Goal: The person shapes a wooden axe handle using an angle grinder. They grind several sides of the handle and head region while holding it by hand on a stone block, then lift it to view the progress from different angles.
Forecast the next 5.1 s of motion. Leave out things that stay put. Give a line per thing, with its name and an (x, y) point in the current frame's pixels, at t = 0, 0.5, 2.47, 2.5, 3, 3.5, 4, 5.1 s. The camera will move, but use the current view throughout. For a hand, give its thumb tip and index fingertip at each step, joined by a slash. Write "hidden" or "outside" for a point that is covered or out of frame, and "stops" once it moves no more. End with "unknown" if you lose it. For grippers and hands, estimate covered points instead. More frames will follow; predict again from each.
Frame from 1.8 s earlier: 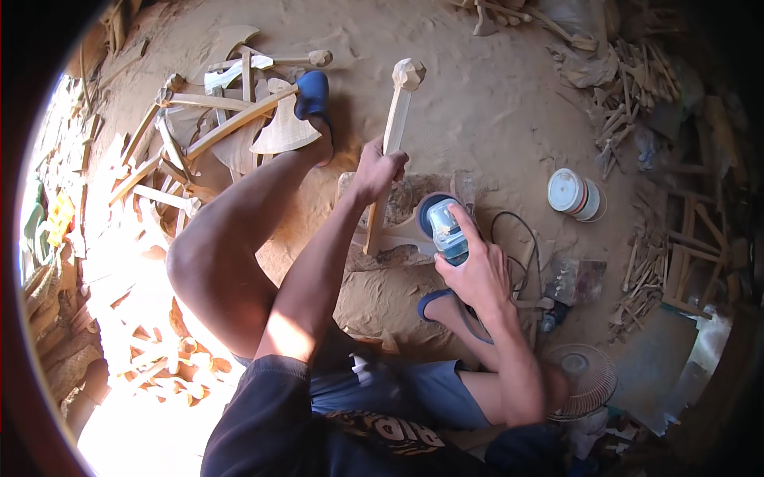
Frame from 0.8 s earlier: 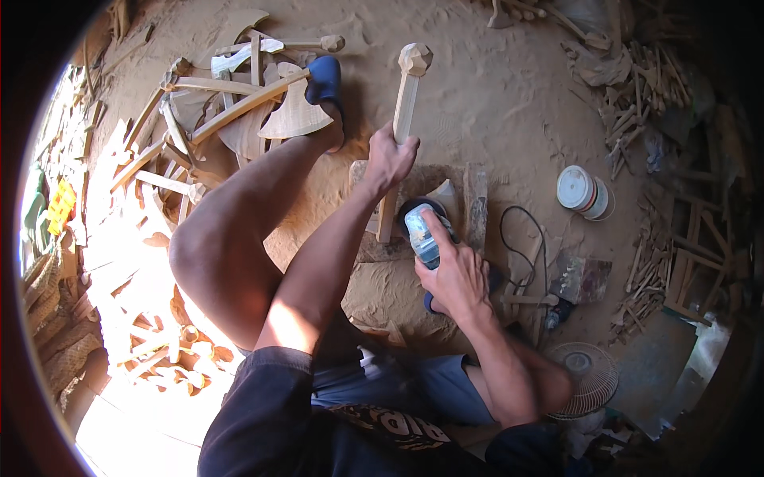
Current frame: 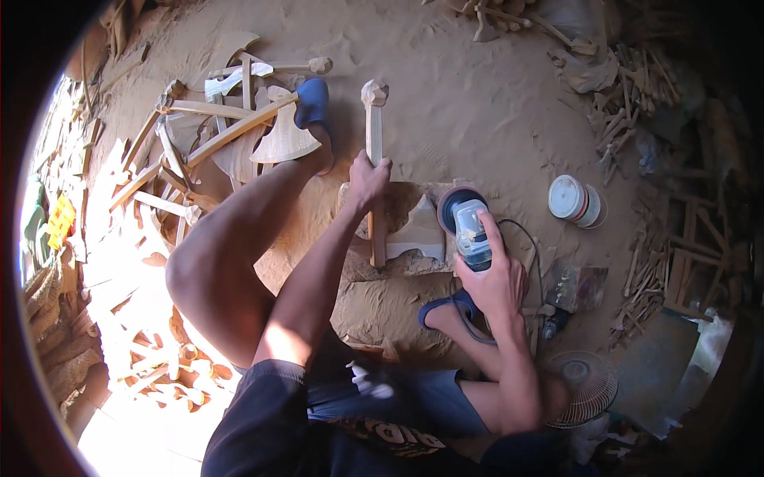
wooden axe with knobbed handle: (376, 197) (394, 207) (400, 219) stops
angle grinder: (474, 244) (521, 313) (481, 309) (480, 309) (479, 304) (482, 298) (490, 303) (521, 317)
left hand: (387, 160)/(380, 160) (396, 158)/(395, 176) (407, 178)/(403, 191) stops
right hand: (462, 261)/(481, 211) (513, 303)/(552, 283) (464, 304)/(498, 268) (463, 303)/(496, 267) (462, 298)/(495, 264) (466, 289)/(498, 255) (473, 294)/(508, 261) (512, 306)/(557, 283)

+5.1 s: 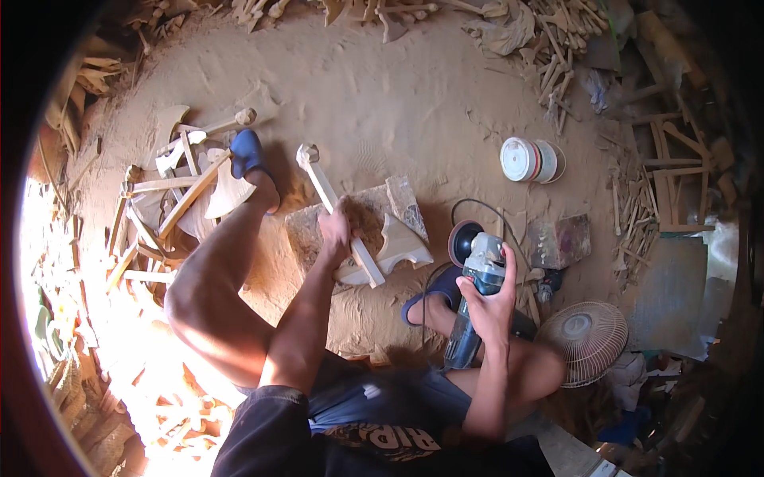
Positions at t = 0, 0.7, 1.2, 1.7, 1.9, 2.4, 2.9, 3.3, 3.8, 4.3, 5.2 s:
wooden axe with knobbed handle: (349, 231) (319, 171) (125, 295) (120, 318) (117, 333) (106, 50) (196, 144) (204, 147) (211, 137) (258, 136) (234, 156)
angle grinder: (477, 290) (573, 285) (561, 271) (551, 261) (555, 267) (552, 264) (560, 279) (556, 274) (553, 281) (551, 275) (444, 314)
left hand: (345, 197)/(346, 208) (288, 120)/(289, 154) (61, 261)/(81, 292) (107, 296)/(115, 313) (90, 304)/(100, 305) (143, 85)/(128, 37) (196, 152)/(176, 108) (234, 146)/(260, 131) (242, 194)/(273, 156) (294, 160)/(275, 175) (279, 151)/(273, 140)
right hand: (463, 282)/(506, 245) (603, 274)/(588, 260) (601, 253)/(579, 242) (582, 233)/(563, 226) (590, 242)/(574, 232) (584, 246)/(570, 234) (595, 262)/(578, 251) (584, 258)/(571, 242) (590, 259)/(573, 247) (577, 255)/(568, 240) (410, 330)/(458, 253)

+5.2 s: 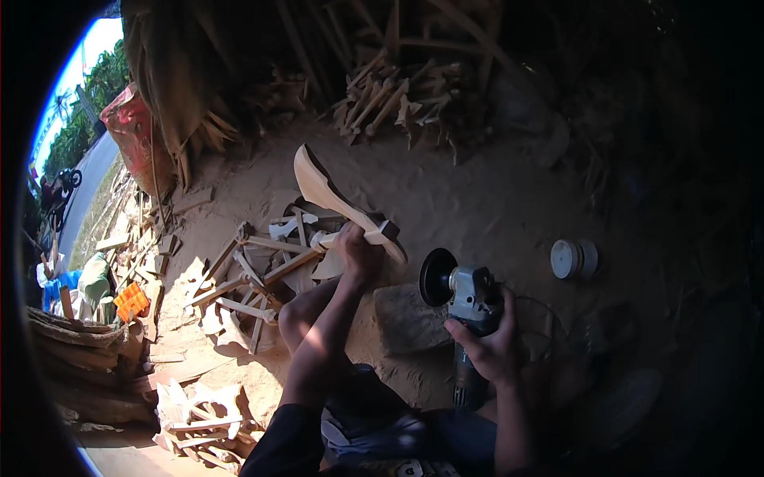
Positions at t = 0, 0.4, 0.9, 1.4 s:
wooden axe with knobbed handle: (356, 227) (352, 234) (254, 222) (156, 425)
angle grinder: (473, 320) (451, 308) (493, 331) hidden
left hand: (383, 229)/(380, 222) (378, 235)/(372, 229) (279, 217)/(277, 213) (147, 387)/(137, 394)
right hand: (450, 323)/(482, 285) (426, 315)/(462, 273) (484, 324)/(505, 301) (587, 293)/(585, 289)

